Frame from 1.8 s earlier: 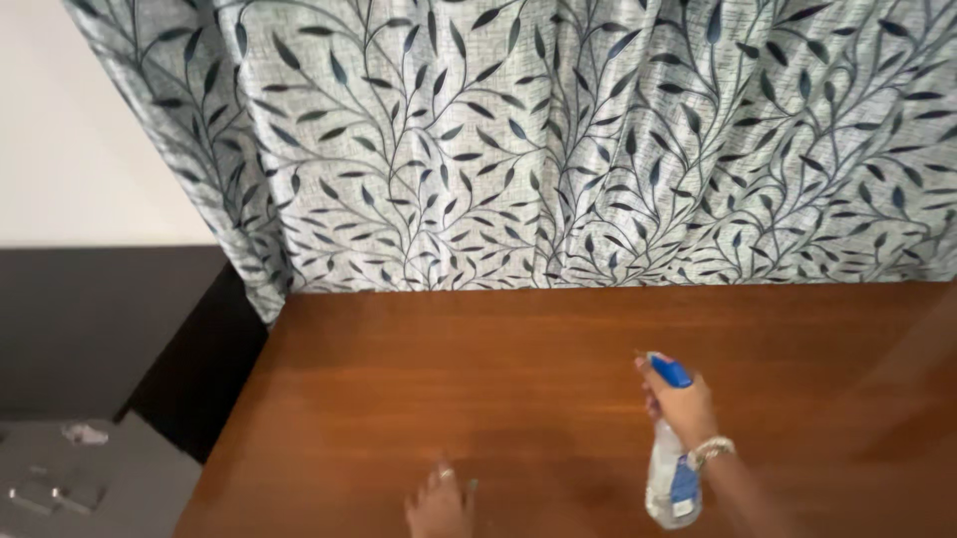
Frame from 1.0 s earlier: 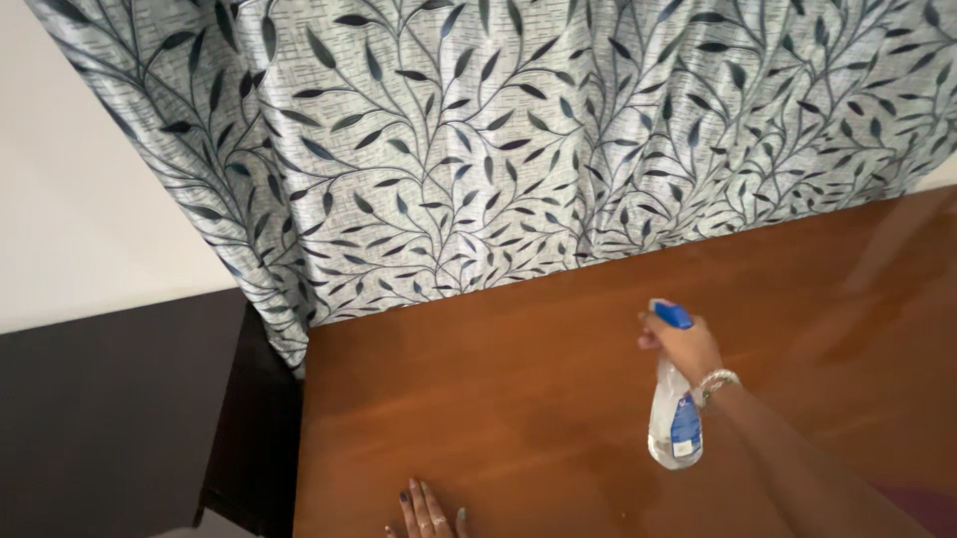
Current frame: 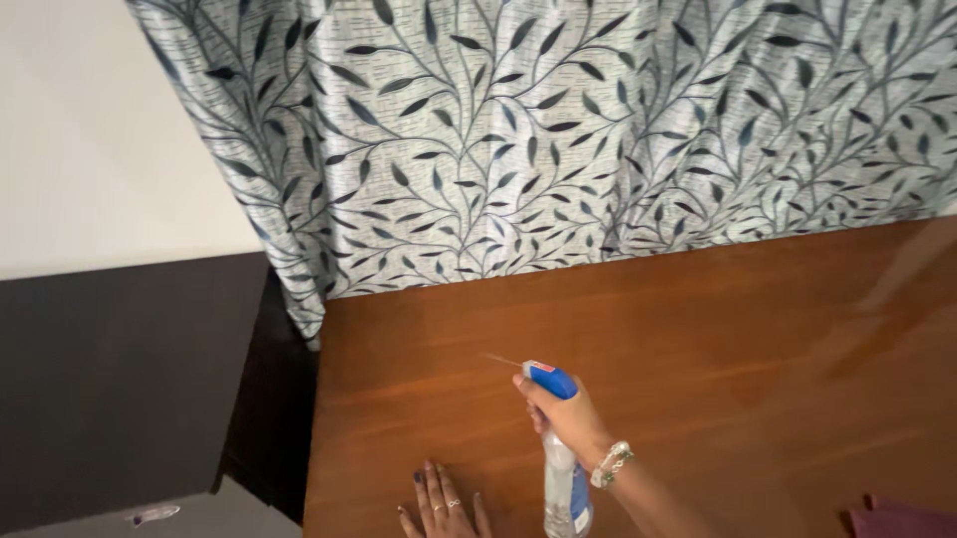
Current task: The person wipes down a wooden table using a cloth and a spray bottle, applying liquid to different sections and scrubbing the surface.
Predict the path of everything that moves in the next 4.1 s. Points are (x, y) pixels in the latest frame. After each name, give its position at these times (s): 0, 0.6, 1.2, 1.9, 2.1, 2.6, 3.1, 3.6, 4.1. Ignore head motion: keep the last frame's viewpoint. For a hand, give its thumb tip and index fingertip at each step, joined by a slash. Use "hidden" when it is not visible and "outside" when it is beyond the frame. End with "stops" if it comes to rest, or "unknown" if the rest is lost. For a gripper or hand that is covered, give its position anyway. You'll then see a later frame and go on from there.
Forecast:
clear spray bottle with blue nozzle: (564, 456) (722, 469) (622, 537) (826, 526) (802, 522) outside (788, 525) outside outside
left hand: (476, 497)/(435, 465) (474, 492)/(436, 461) (476, 489)/(434, 459) (484, 482)/(434, 453) (482, 476)/(432, 450) (522, 515)/(466, 487) (543, 524)/(485, 499) (627, 509)/(575, 475) (690, 486)/(636, 461)
right hand: (516, 379)/(529, 399) (710, 381)/(716, 397) (565, 473)/(586, 494) (798, 415)/(798, 433) (783, 419)/(784, 437) (648, 477)/(655, 486) (740, 427)/(746, 449) outside (949, 370)/outside

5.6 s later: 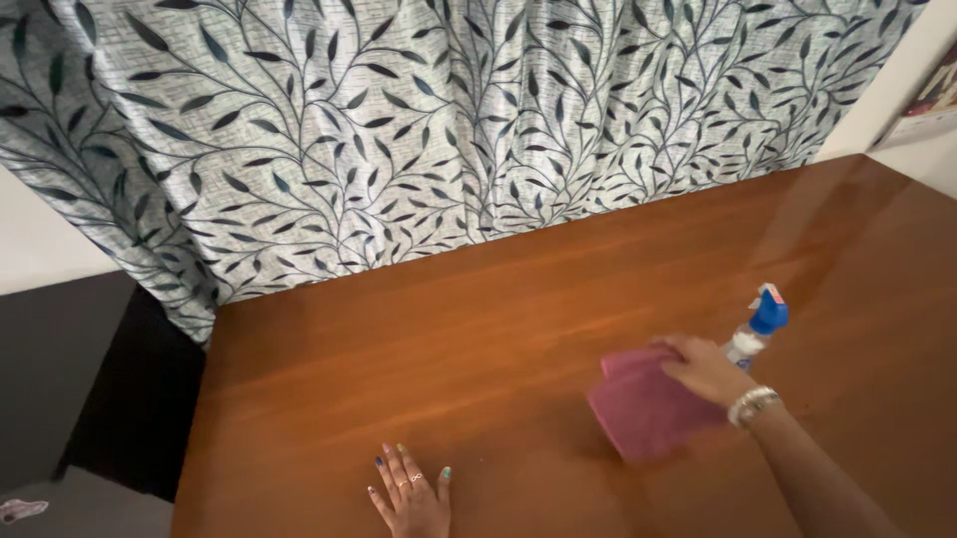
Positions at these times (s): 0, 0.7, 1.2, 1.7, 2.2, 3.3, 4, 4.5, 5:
pink cleaning cloth: (655, 400) (560, 373) (555, 360) (535, 312) (523, 270) (433, 292) (499, 319) (532, 269) (491, 261)
left hand: (445, 468)/(396, 447) (419, 430)/(385, 398) (391, 411)/(360, 375) (385, 418)/(352, 397) (392, 420)/(357, 399) (388, 393)/(349, 369) (385, 398)/(353, 375) (333, 408)/(298, 376) (327, 396)/(287, 367)
right hand: (665, 367)/(657, 345) (548, 384)/(568, 344) (523, 363)/(557, 322) (510, 319)/(534, 283) (503, 277)/(524, 248) (417, 291)/(427, 270) (490, 320)/(491, 294) (518, 269)/(533, 247) (479, 256)/(499, 238)

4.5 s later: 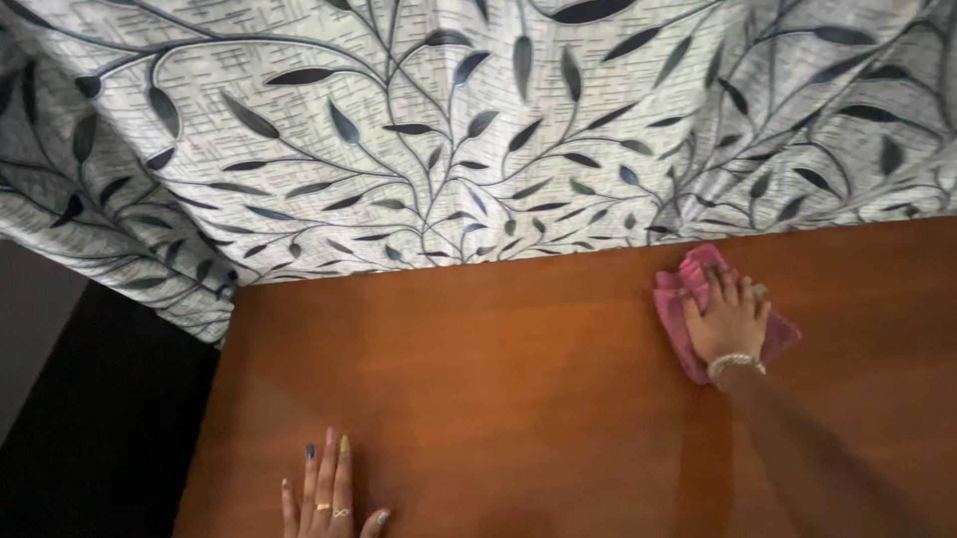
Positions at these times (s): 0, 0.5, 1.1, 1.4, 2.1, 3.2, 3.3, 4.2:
pink cleaning cloth: (719, 315) (654, 283) (527, 291) (439, 310) (294, 322) (265, 386) (269, 369) (459, 313)
left hand: (388, 500)/(340, 444) (381, 482)/(325, 428) (371, 481)/(300, 431) (342, 490)/(265, 453) (321, 499)/(246, 465) (324, 483)/(247, 461) (328, 481)/(254, 457) (359, 471)/(294, 442)
right hand: (683, 298)/(712, 265) (622, 262)/(656, 237) (491, 273)/(524, 238) (401, 294)/(431, 251) (257, 321)/(260, 272) (232, 405)/(216, 360) (234, 377)/(219, 328) (431, 297)/(438, 260)

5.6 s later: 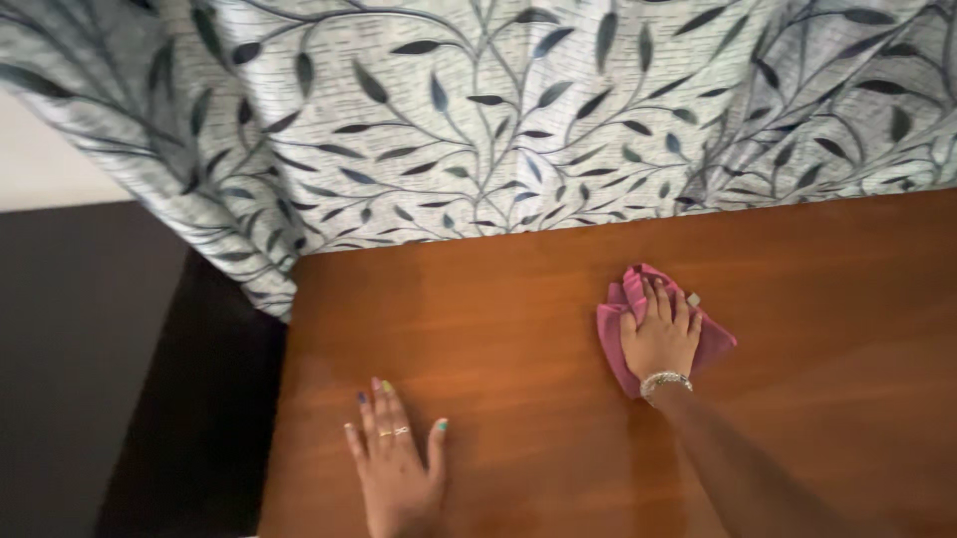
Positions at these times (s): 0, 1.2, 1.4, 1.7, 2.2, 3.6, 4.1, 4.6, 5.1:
pink cleaning cloth: (658, 330) (362, 348) (314, 369) (304, 417) (416, 417) (729, 385) (637, 429) (848, 443) (709, 322)
left hand: (439, 423)/(382, 385) (334, 492)/(271, 451) (331, 503)/(258, 462) (330, 511)/(254, 466) (370, 509)/(316, 451) (484, 504)/(430, 451) (475, 499)/(427, 446) (610, 476)/(564, 413) (620, 473)/(567, 415)
right hand: (626, 314)/(650, 281) (327, 347)/(341, 298) (279, 373)/(284, 322) (259, 444)/(259, 385) (392, 423)/(386, 369) (691, 364)/(719, 326) (607, 430)/(606, 378) (811, 422)/(831, 383) (676, 307)/(690, 272)

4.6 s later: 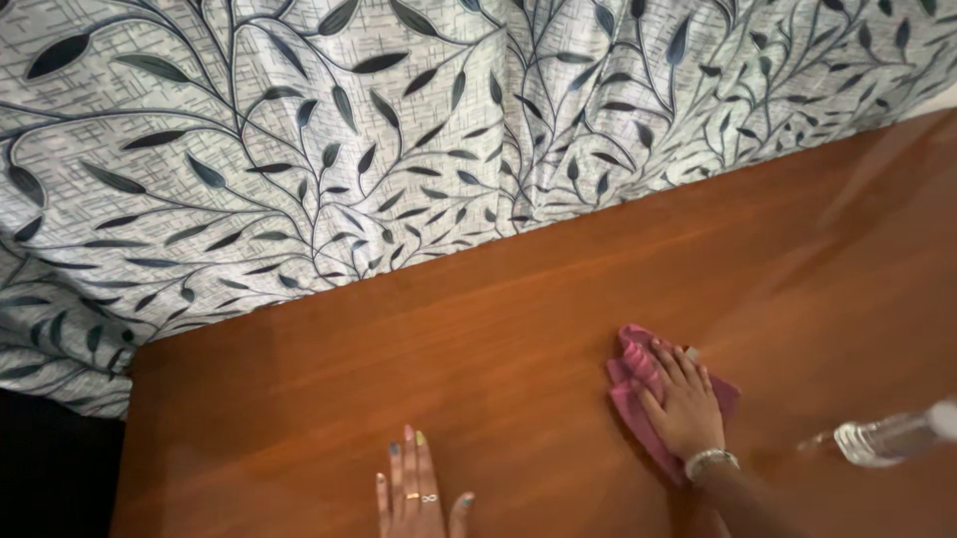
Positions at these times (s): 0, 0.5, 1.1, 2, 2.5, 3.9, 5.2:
pink cleaning cloth: (667, 400) (552, 315) (610, 391) (455, 314) (552, 424) (264, 483) (225, 365)
left hand: (470, 488)/(416, 440) (480, 483)/(421, 441) (470, 481)/(416, 440) (484, 480)/(414, 436) (437, 505)/(384, 456) outside outside
right hand: (637, 389)/(650, 350) (521, 308)/(530, 273) (591, 400)/(572, 360) (419, 310)/(433, 272) (530, 424)/(509, 383) (221, 503)/(224, 442) (182, 370)/(198, 318)

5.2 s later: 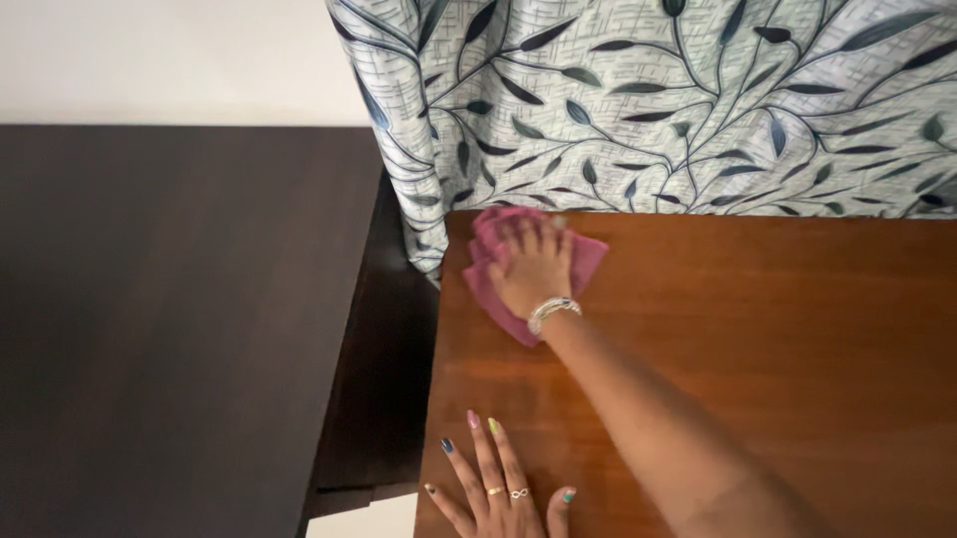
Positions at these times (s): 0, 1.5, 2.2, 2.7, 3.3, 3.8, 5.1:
pink cleaning cloth: (529, 271) (547, 268) (467, 415) (564, 363) (468, 452) (595, 487) (701, 444)
left hand: (572, 478)/(490, 425) (563, 484)/(487, 428) (539, 501)/(476, 441) outside/(425, 483) outside/(422, 486) outside/(436, 485) outside/(486, 478)
right hand: (496, 262)/(515, 218) (508, 262)/(520, 218) (447, 448)/(415, 406) (528, 364)/(531, 311) (432, 463)/(425, 407) (563, 481)/(559, 420) (661, 423)/(669, 373)

